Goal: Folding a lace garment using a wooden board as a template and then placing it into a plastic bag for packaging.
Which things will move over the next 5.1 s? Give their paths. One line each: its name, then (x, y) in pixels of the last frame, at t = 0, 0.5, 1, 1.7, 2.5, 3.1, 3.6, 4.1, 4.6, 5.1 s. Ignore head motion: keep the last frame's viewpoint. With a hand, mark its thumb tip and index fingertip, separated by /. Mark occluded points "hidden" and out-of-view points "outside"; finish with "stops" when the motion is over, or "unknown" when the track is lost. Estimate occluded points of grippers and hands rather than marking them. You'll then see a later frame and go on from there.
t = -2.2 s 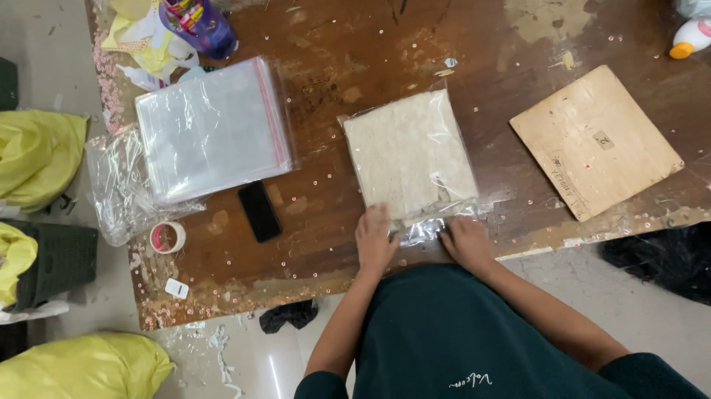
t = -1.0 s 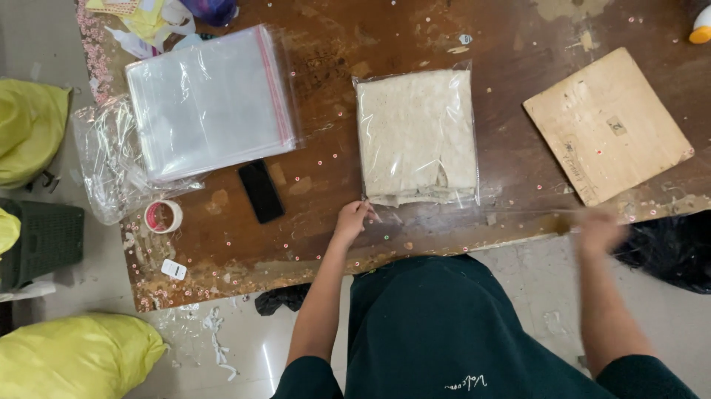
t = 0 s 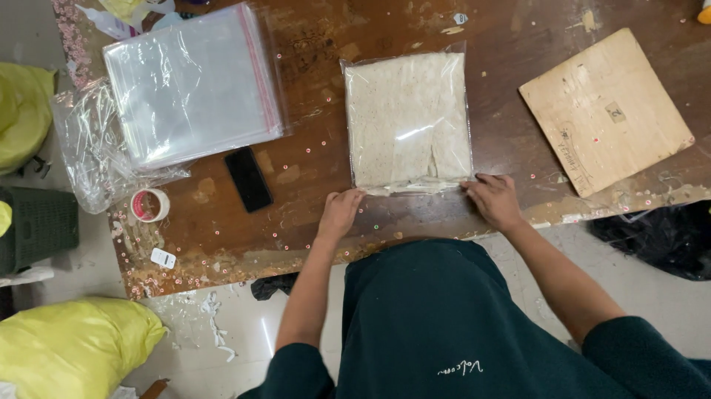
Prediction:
folded cream garment in clear plastic bag: (407, 122) (407, 124) (405, 122) (408, 137) hidden hidden hidden hidden hidden hidden
left hand: (362, 198)/(361, 198) (360, 176)/(354, 178) (369, 179)/(366, 179) (413, 187)/(418, 167) (389, 170)/(386, 146) (425, 227)/(419, 202) (440, 247)/(441, 217) (445, 362)/(465, 358) outside outside
right hand: (467, 190)/(469, 190) (470, 167)/(472, 173) (444, 191)/(463, 169) (399, 230)/(397, 226) (353, 69)/(355, 27) (420, 213)/(415, 196) (474, 283)/(481, 263) outside outside outside

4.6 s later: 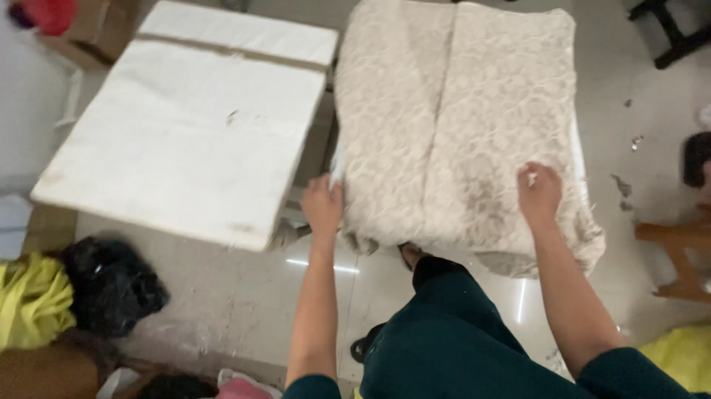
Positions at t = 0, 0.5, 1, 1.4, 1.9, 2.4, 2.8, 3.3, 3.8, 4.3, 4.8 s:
beige lace garment: (458, 127) (447, 142) (460, 134) (429, 184) (297, 391) outside outside outside outside outside outside
left hand: (336, 186)/(329, 179) (346, 125)/(341, 127) (339, 110)/(342, 119) (281, 271)/(288, 258) outside outside outside outside outside outside outside
right hand: (517, 174)/(523, 167) (553, 147)/(558, 147) (572, 89)/(574, 76) (558, 106)/(556, 106) (210, 357)/(202, 356) outside outside unknown

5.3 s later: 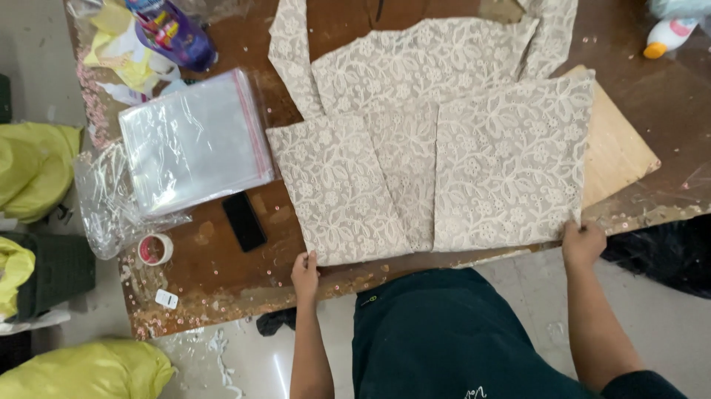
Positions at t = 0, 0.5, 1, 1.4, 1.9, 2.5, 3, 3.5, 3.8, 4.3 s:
beige lace garment: (431, 144) (437, 155) (427, 151) (414, 151) (414, 151) (414, 151) (414, 151) (401, 157) (403, 161) (418, 154)
square wooden board: (611, 144) (611, 144) (611, 144) (590, 144) (607, 44) (387, 82) (390, 90) (394, 85) (395, 86) (411, 79)
left hand: (312, 253)/(316, 257) (381, 231)/(369, 213) (393, 235)/(381, 214) (388, 232)/(375, 210) (385, 192)/(382, 180) (351, 116)/(341, 110) (345, 208)/(343, 199) (308, 271)/(304, 263) (306, 269)/(291, 265) (350, 240)/(352, 223)
right hand: (574, 226)/(575, 236) (465, 209)/(479, 186) (490, 184)/(498, 161) (587, 139)/(621, 143) (626, 84)/(630, 89) (423, 91)/(434, 72) (396, 158)/(392, 134) (399, 162)/(390, 136) (374, 168)/(373, 140) (323, 199)/(314, 181)

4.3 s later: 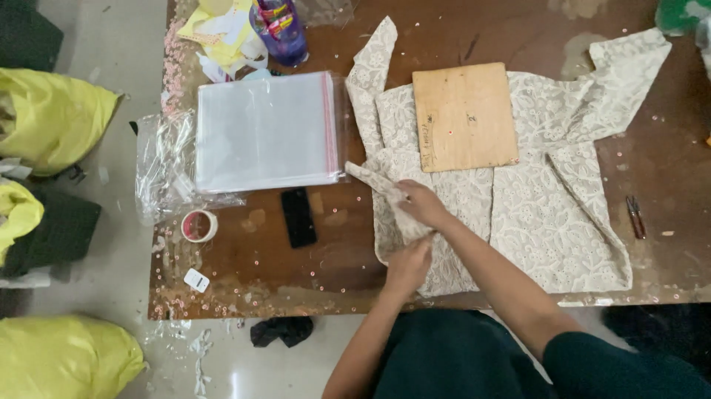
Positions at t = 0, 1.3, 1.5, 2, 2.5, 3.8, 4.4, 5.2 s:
beige lace garment: (489, 186) (493, 184) (490, 180) (507, 181) (517, 183) (512, 186) stops
left hand: (431, 252)/(434, 237) (412, 237)/(407, 222) (389, 237)/(370, 222) (462, 240)/(451, 208) (489, 249)/(476, 222) (457, 284)/(460, 277) (486, 223)/(479, 203) (482, 222)/(478, 202)
right hand: (401, 208)/(395, 190) (449, 166)/(453, 154) (362, 155)/(363, 150) (440, 128)/(461, 108) (484, 262)/(486, 250) (487, 284)/(495, 288) (485, 219)/(486, 219) (585, 129)/(604, 110)

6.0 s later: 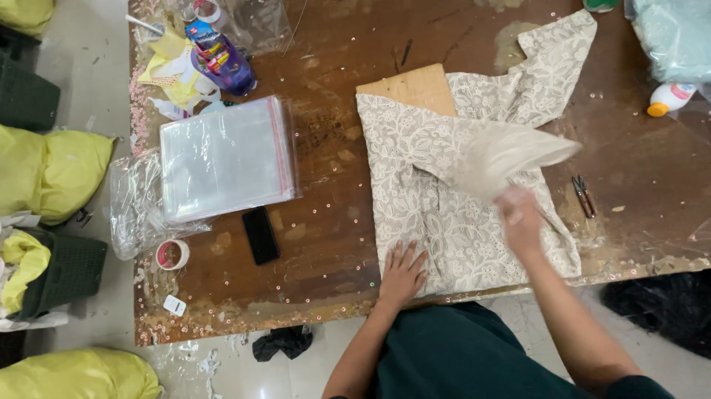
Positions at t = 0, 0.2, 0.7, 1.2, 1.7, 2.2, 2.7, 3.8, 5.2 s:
beige lace garment: (461, 183) (457, 181) (451, 183) (456, 187) (437, 182) (435, 175) (446, 180) (408, 192) (411, 205)
left hand: (426, 271)/(427, 251) (429, 275)/(425, 265) (424, 273)/(430, 255) (425, 275)/(431, 255) (412, 274)/(414, 262) (429, 242)/(430, 234) (521, 218)/(508, 205) (422, 290)/(421, 284) (419, 300)/(417, 285)
right hand: (504, 206)/(494, 202) (454, 271)/(445, 272) (472, 272)/(470, 274) (536, 179)/(558, 169) (384, 217)/(375, 193) (459, 211)/(462, 201) (535, 121)/(531, 130) (429, 257)/(429, 237) (463, 220)/(467, 206)

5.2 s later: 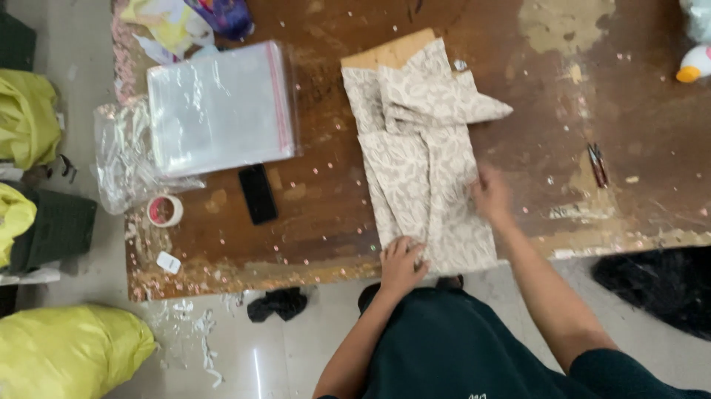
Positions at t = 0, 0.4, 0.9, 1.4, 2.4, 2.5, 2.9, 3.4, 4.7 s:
beige lace garment: (422, 164) (411, 158) (398, 132) (390, 116) (410, 126) (409, 127) (404, 130) (406, 141) (414, 144)
left hand: (425, 262)/(423, 247) (380, 220)/(380, 209) (285, 146)/(299, 153) (276, 131)/(270, 124) (481, 97)/(488, 76) (480, 107)/(490, 91) (398, 128)/(390, 113) (371, 158)/(355, 142) (411, 205)/(402, 183)
right hand: (475, 183)/(481, 169) (447, 128)/(450, 117) (331, 165)/(326, 153) (433, 128)/(431, 116) (418, 134)/(423, 116) (421, 138)/(427, 123) (398, 160)/(406, 154) (396, 147)/(394, 133) (449, 128)/(457, 114)

